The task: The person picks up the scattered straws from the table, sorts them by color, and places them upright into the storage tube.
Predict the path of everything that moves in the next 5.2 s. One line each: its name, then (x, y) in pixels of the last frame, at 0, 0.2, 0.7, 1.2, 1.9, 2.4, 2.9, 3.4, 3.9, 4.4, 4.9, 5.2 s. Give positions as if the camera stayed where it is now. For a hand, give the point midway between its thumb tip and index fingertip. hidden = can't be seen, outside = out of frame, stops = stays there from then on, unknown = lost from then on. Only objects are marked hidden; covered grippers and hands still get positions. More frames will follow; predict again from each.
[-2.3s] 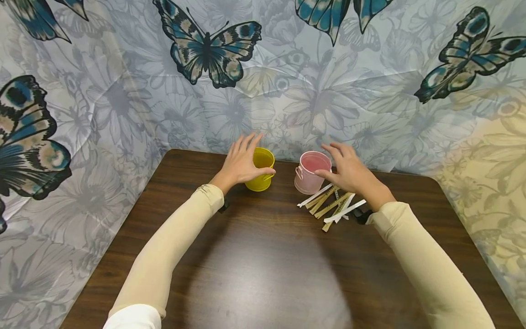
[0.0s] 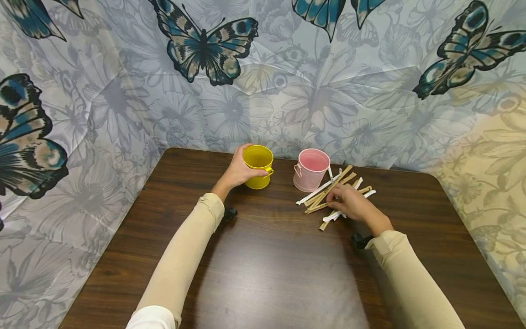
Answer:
brown paper-wrapped straw: (338, 200) (337, 198) (331, 189) (307, 170) (262, 134) (250, 147) (242, 157) stops
right hand: (336, 204) (335, 201) (327, 190) (308, 169) (266, 134) (252, 145) (255, 153) (292, 163) (328, 184) (336, 195) stops

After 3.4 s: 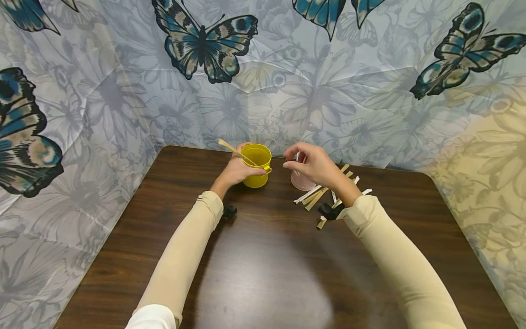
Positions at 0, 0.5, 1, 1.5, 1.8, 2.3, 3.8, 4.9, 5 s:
brown paper-wrapped straw: (325, 189) (325, 189) (325, 189) (328, 188) (327, 189) (337, 189) (262, 129) (240, 155) (240, 155)
right hand: (291, 162) (326, 183) (334, 194) (332, 194) (332, 196) (332, 196) (268, 130) (264, 150) (271, 154)

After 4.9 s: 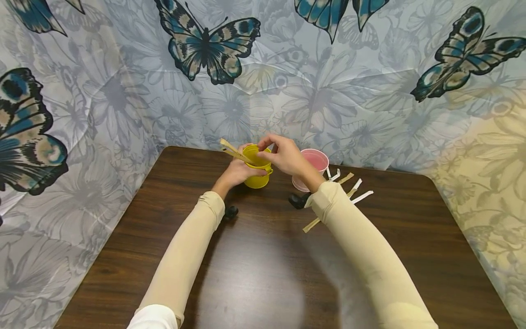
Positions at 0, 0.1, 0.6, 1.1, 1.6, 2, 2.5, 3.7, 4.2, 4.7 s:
brown paper-wrapped straw: (335, 208) (335, 208) (335, 208) (335, 208) (333, 208) (333, 206) (331, 196) (260, 132) (252, 140) (242, 157)
right hand: (266, 151) (273, 155) (317, 175) (342, 193) (346, 202) (345, 205) (344, 197) (270, 142) (264, 150) (275, 154)

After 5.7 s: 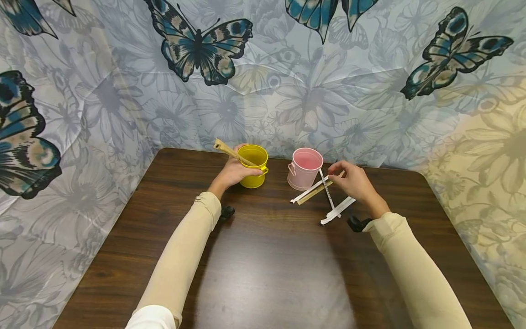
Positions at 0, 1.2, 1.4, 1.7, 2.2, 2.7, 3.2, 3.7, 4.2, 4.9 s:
brown paper-wrapped straw: (323, 187) (323, 188) (328, 196) (331, 197) (331, 190) (356, 182) (375, 173) (330, 146) (262, 123) (245, 144)
right hand: (337, 175) (335, 189) (338, 193) (339, 197) (342, 191) (363, 184) (380, 173) (337, 149) (273, 133) (255, 148)

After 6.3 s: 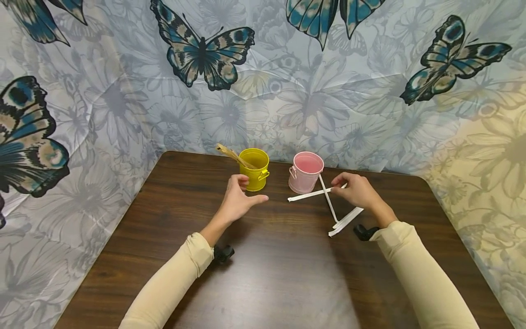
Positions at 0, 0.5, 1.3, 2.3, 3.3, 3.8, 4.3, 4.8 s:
white paper-wrapped straw: (328, 198) (328, 198) (328, 196) (335, 157) (304, 156) (298, 166) stops
left hand: (265, 187) (300, 171) (312, 163) (316, 164) (322, 168) (319, 167) stops
right hand: (340, 187) (338, 195) (335, 201) (342, 165) (311, 159) (326, 164) (351, 198) (355, 218)

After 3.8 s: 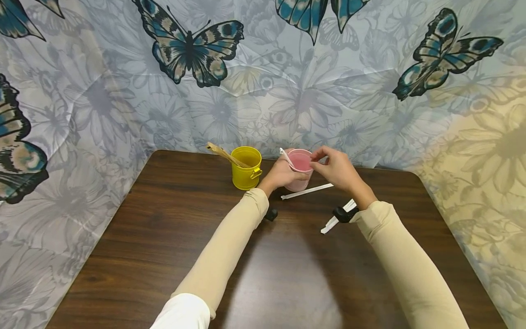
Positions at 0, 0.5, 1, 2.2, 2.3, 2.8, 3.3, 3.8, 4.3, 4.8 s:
white paper-wrapped straw: (345, 210) (345, 210) (344, 210) (340, 209) (339, 208) (336, 189) (322, 150) (303, 137) (299, 148) (292, 163)
right hand: (319, 162) (344, 196) (349, 216) (335, 210) (335, 210) (334, 188) (325, 145) (308, 131) (304, 144) (320, 160)

